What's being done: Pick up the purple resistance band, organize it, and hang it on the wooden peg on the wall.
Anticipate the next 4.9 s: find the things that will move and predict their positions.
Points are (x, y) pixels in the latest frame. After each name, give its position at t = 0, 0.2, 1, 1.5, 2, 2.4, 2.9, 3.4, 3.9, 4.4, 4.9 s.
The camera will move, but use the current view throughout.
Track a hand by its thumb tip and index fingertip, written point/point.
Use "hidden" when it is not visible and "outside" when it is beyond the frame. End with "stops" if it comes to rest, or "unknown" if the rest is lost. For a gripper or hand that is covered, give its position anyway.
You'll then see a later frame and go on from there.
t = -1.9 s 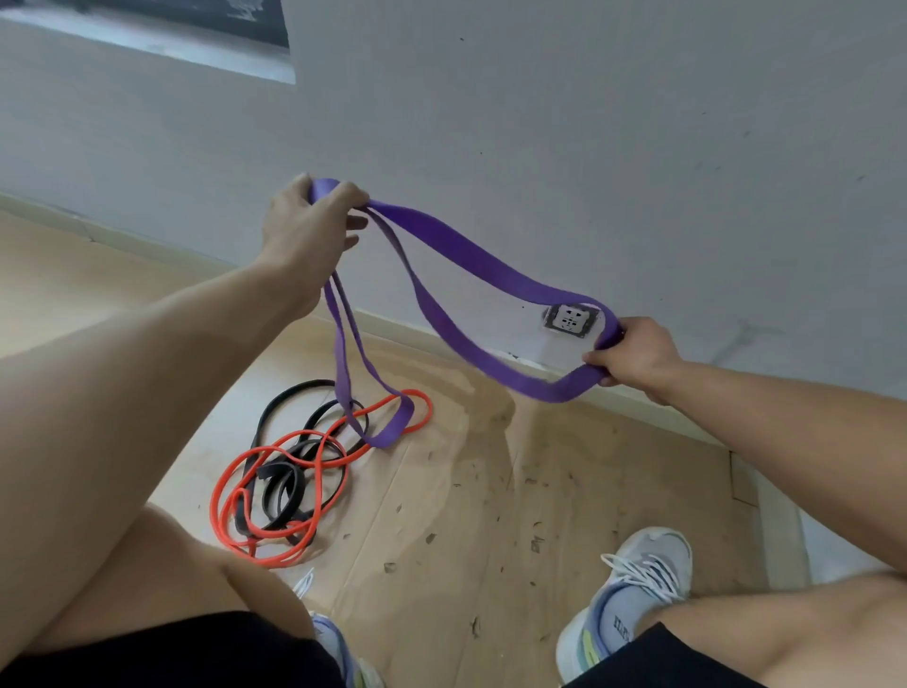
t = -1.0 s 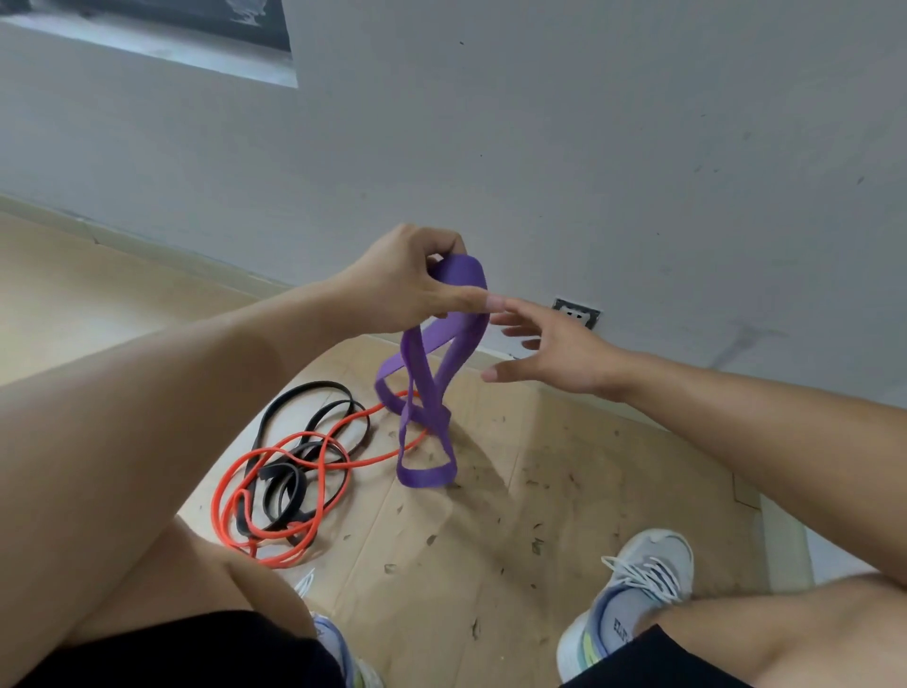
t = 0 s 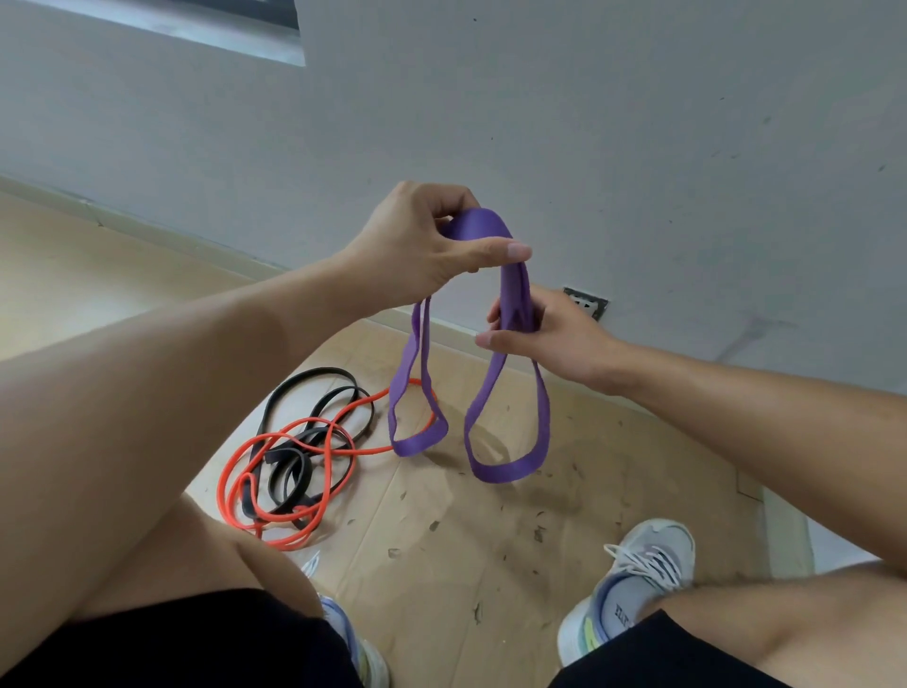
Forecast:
purple resistance band: (513, 295) (520, 297) (521, 301) (509, 305) (455, 299) (498, 393) (444, 364) (496, 290) (458, 317) (458, 315) (446, 305)
left hand: (527, 246)/(484, 249) (542, 242)/(492, 243) (553, 248)/(499, 251) (559, 228)/(508, 237) (327, 81)/(349, 138) (432, 291)/(411, 274) (479, 360)/(476, 330) (473, 287)/(478, 281) (446, 318)/(422, 309) (439, 326)/(421, 311) (442, 322)/(430, 306)
right hand: (476, 334)/(489, 321) (467, 357)/(477, 336) (456, 371)/(463, 342) (431, 368)/(446, 348) (463, 367)/(471, 334) (475, 373)/(486, 318) (486, 376)/(511, 325) (505, 393)/(515, 377) (505, 379)/(497, 374) (509, 390)/(506, 373) (519, 399)/(514, 379)

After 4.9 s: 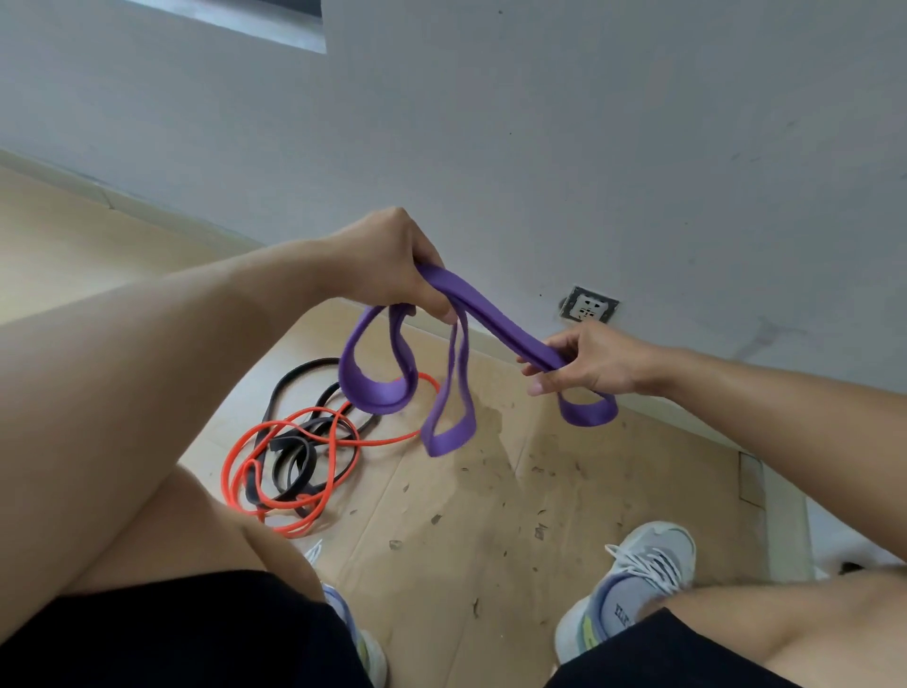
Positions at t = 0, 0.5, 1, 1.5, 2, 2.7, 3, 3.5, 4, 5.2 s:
purple resistance band: (461, 298) (486, 284) (499, 261) (514, 225) (544, 217) outside outside hidden hidden outside
left hand: (458, 315)/(446, 298) (493, 302)/(483, 285) (490, 245)/(476, 266) (508, 192)/(497, 203) (533, 191)/(532, 180) outside unknown
right hand: (530, 395)/(525, 375) (487, 346)/(484, 315) (518, 288)/(532, 248) (532, 237)/(550, 222) (561, 234)/(583, 208) outside unknown

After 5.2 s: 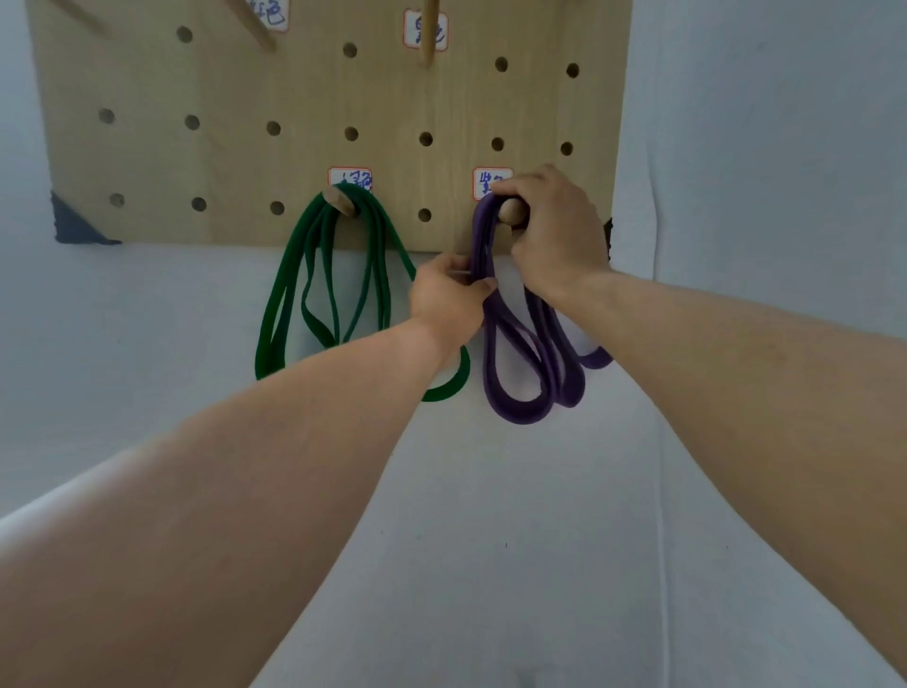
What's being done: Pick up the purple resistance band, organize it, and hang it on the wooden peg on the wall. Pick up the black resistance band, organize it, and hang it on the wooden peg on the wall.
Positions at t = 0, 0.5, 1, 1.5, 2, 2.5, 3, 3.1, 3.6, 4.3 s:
purple resistance band: (499, 309) (507, 290) (506, 302) (518, 308) (494, 305) (523, 305) (525, 291) (525, 291) (525, 291) hidden
left hand: (490, 283)/(484, 272) (453, 251)/(458, 223) (452, 244)/(478, 222) (459, 256)/(478, 191) (472, 319)/(468, 223) (471, 325)/(475, 226) (447, 403)/(467, 308) (429, 450)/(437, 351) outside/(104, 686) outside
right hand: (524, 229)/(496, 191) (518, 229)/(504, 195) (509, 237)/(511, 209) (525, 247)/(513, 201) (530, 236)/(515, 206) (537, 233)/(515, 204) (517, 306)/(512, 272) (492, 357)/(486, 326) outside/(162, 650) outside

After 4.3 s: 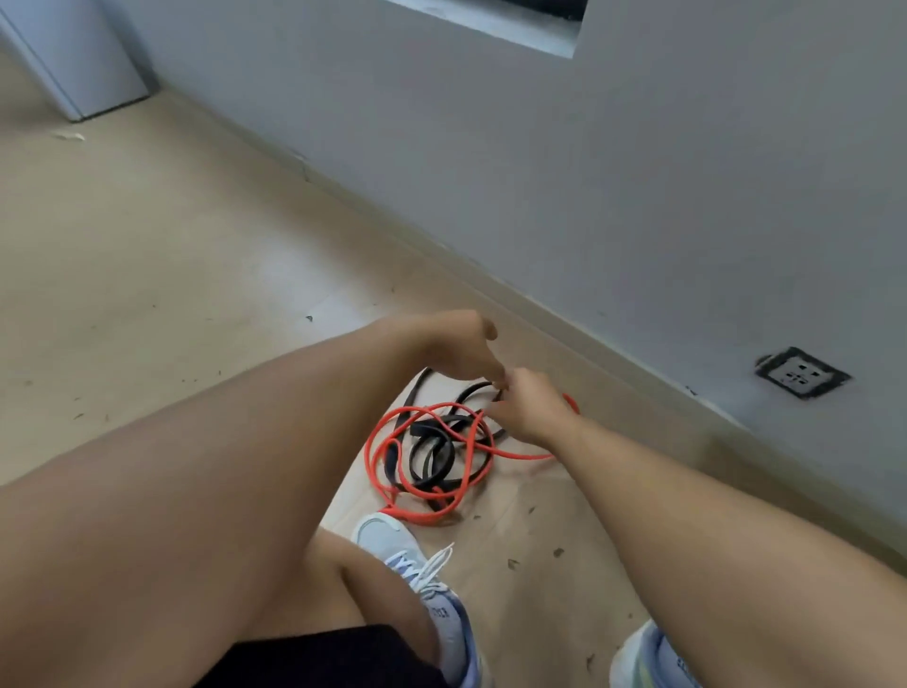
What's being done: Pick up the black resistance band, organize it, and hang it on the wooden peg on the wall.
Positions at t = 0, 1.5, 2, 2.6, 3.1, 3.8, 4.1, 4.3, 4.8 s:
black resistance band: (437, 440) (483, 451) (491, 447) (488, 449) (489, 402) (649, 317) (643, 311) (584, 373) (561, 365)
orange resistance band: (453, 454) (521, 407) (553, 441) (590, 445) stops
left hand: (506, 366)/(487, 326) (500, 372)/(483, 340) (500, 379)/(483, 349) (512, 384)/(496, 352) (541, 377)/(528, 345) (679, 392)/(622, 263) (700, 346)/(682, 367) (679, 283)/(660, 313) (580, 242)/(583, 270)
right hand: (492, 410)/(478, 391) (583, 324)/(553, 306) (560, 409)/(554, 394) (506, 503)/(482, 453) (503, 412)/(505, 411) (778, 167)/(740, 172) (814, 198)/(803, 150) (676, 433)/(655, 348) (614, 413)/(610, 396)

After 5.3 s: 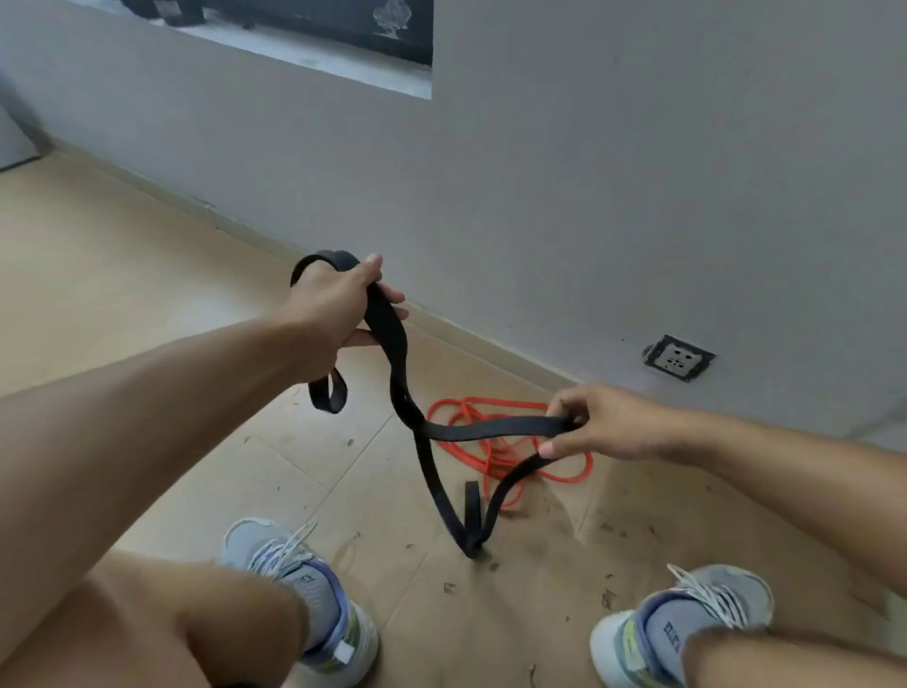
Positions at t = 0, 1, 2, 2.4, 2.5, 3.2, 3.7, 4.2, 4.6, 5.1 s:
black resistance band: (411, 411) (456, 413) (455, 364) (494, 305) (515, 269) (468, 365) (490, 323) (510, 307) (506, 394) (515, 381)
left hand: (376, 255)/(386, 285) (445, 303)/(445, 342) (474, 419)/(461, 409) (500, 342)/(479, 338) (504, 286)/(493, 287) (494, 403)/(497, 378) (484, 357)/(486, 327) (530, 339)/(521, 287) (578, 332)/(555, 265) (507, 260)/(485, 224)
right hand: (536, 456)/(544, 439) (444, 448)/(458, 445) (521, 322)/(508, 306) (651, 269)/(647, 285) (637, 331)/(631, 341) (502, 389)/(509, 386) (536, 401)/(529, 385) (499, 416)/(486, 394) (446, 445)/(459, 421) (480, 405)/(498, 385)

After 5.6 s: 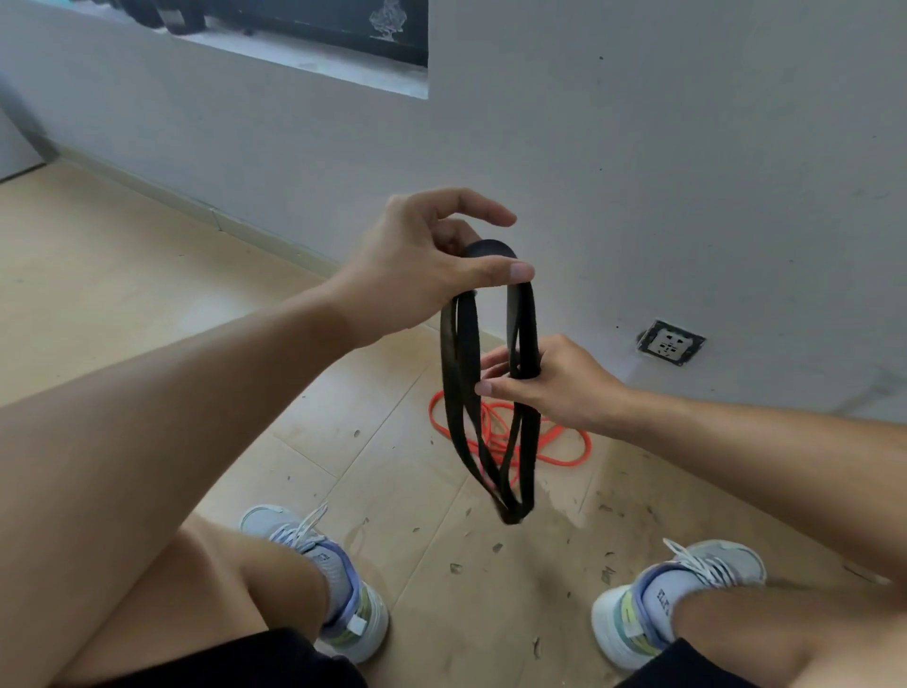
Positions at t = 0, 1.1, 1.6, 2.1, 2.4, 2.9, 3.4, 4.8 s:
black resistance band: (522, 355) (511, 358) (516, 341) (501, 377) (485, 373) (484, 379) (494, 374) (506, 332)
left hand: (528, 269)/(509, 229) (514, 229)/(487, 205) (424, 257)/(427, 249) (479, 242)/(471, 241) (498, 245)/(485, 244) (479, 226)/(463, 230) (467, 223)/(450, 230) (451, 334)/(463, 307)
right hand: (477, 385)/(475, 373) (475, 385)/(508, 382) (490, 368)/(498, 358) (470, 406)/(460, 391) (459, 401)/(456, 384) (457, 403)/(454, 396) (448, 394)/(479, 419) (509, 408)/(536, 406)

